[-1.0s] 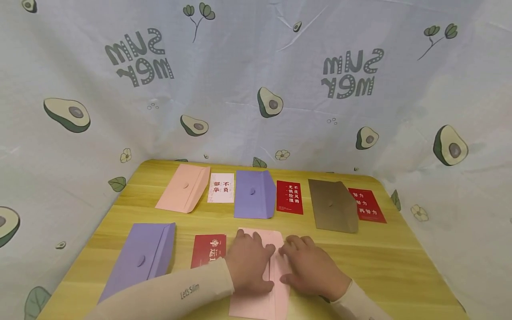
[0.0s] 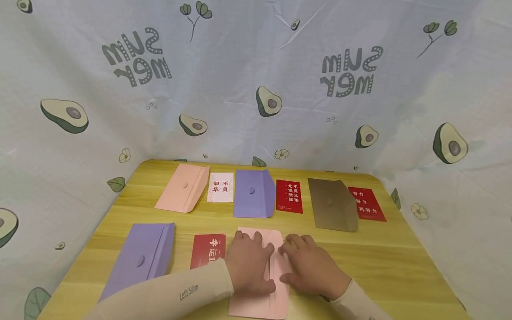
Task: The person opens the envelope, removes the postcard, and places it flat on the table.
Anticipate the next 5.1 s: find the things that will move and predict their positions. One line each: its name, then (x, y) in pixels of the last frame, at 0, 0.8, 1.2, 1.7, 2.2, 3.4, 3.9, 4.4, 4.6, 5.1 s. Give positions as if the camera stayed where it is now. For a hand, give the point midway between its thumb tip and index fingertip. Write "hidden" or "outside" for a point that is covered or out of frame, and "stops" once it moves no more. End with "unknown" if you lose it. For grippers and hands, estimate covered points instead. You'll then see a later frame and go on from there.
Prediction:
red postcard with small pale script: hidden hidden hidden hidden (272, 284) (286, 274) (306, 276) (314, 273) stops
right hand: (291, 267) (289, 264) (289, 263) (288, 261) (286, 257) (302, 256) (320, 260) (327, 258) stops

